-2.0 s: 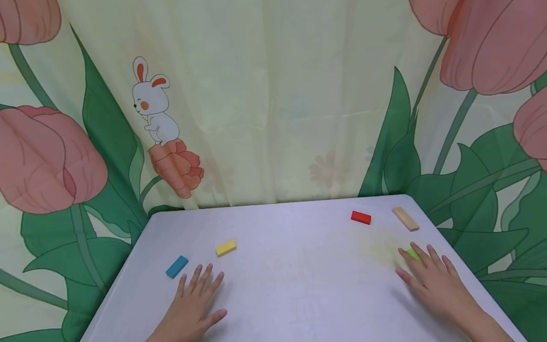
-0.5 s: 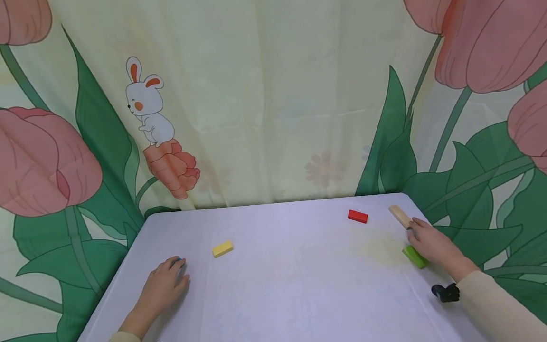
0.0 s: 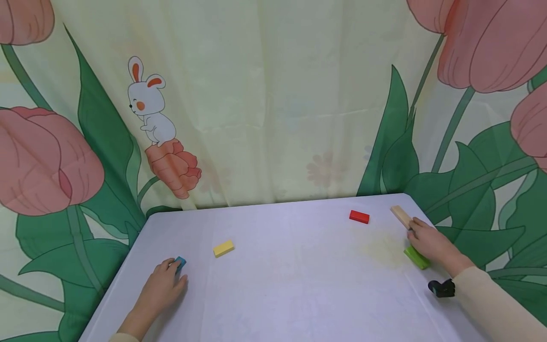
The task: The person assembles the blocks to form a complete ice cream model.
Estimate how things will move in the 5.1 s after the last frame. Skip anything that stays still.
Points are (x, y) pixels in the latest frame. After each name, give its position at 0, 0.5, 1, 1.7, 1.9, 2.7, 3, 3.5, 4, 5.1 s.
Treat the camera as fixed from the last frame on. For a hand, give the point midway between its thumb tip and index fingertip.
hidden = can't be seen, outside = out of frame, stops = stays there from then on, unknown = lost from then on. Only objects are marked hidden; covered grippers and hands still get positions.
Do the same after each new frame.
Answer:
blue block: (179, 265) (178, 264) (179, 263) (180, 264) (182, 263) (191, 262) (199, 264) (208, 266) (217, 263) (236, 259)
long natural wood block: (403, 218) (401, 219) (395, 225) (386, 236) (384, 239) (375, 245) (366, 252) (348, 263) (331, 274) (312, 288)
left hand: (184, 272) (183, 274) (183, 273) (184, 275) (186, 275) (194, 275) (203, 275) (211, 278) (222, 277) (237, 272)
right hand: (415, 229) (414, 232) (406, 239) (391, 251) (388, 251) (379, 248) (369, 256) (351, 267) (335, 278) (315, 293)

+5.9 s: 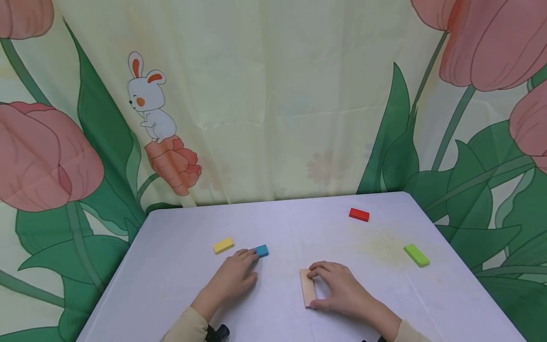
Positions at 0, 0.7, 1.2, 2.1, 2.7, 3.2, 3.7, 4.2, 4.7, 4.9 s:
blue block: (259, 252) (275, 251) (286, 252) (300, 257) (299, 257) (300, 258) (302, 261) stops
left hand: (260, 266) (276, 266) (287, 266) (299, 271) (295, 259) (296, 260) (299, 264) (300, 268) stops
right hand: (312, 293) (310, 294) (310, 293) (309, 293) (317, 253) (315, 254) (317, 258) (318, 262) stops

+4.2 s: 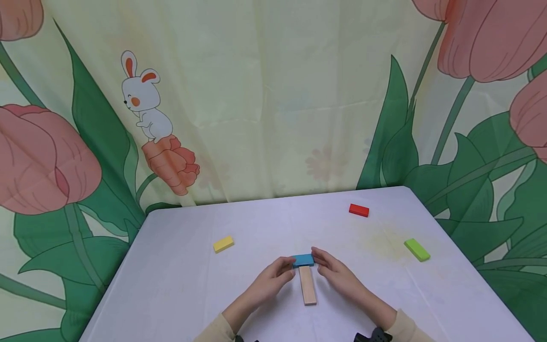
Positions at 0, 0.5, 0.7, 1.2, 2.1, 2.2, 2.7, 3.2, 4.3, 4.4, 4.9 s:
left hand: (300, 265) (300, 268) (299, 269) (281, 265) (291, 267) (296, 268) (297, 273) (282, 266) (218, 248) (219, 249) (224, 252)
right hand: (317, 259) (317, 261) (316, 261) (308, 273) (304, 278) stops

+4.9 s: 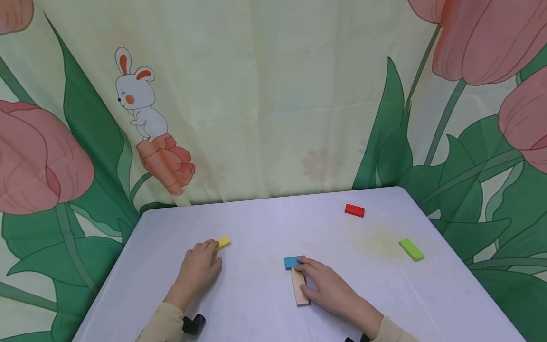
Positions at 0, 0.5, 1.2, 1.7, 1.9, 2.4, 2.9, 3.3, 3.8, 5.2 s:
yellow block: (221, 243) (226, 242) (236, 240) (247, 240) (250, 240) (263, 241) (272, 242) (280, 242) (290, 245) (295, 252)
left hand: (219, 252) (224, 253) (235, 253) (246, 254) (250, 254) (263, 254) (272, 255) (277, 252) (287, 255) (300, 272)

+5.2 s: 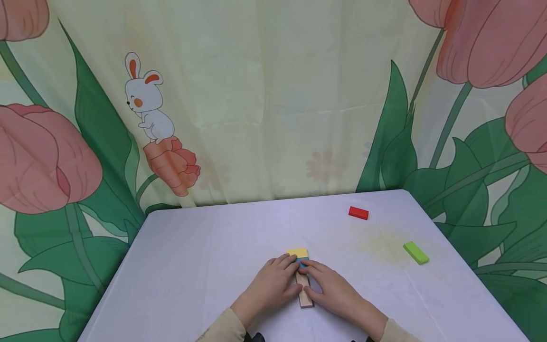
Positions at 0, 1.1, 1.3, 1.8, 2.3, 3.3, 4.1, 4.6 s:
right hand: (304, 280) (316, 264) (327, 248) (361, 220) (382, 214) (381, 211) (369, 214) (363, 217)

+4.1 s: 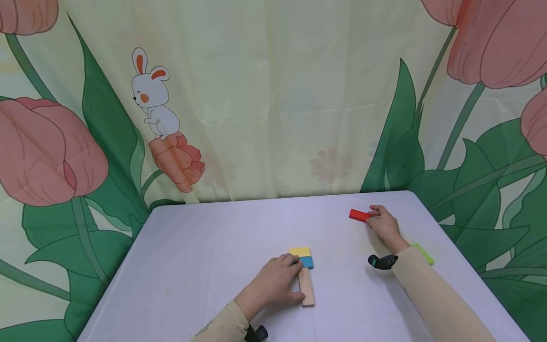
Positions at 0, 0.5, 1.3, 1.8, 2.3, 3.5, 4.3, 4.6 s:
red block: (359, 216) (354, 218) (343, 222) (337, 224) (329, 227) (311, 234) (303, 239) (301, 239)
right hand: (374, 215) (368, 217) (356, 221) (350, 223) (342, 225) (323, 231) (315, 236) (313, 237)

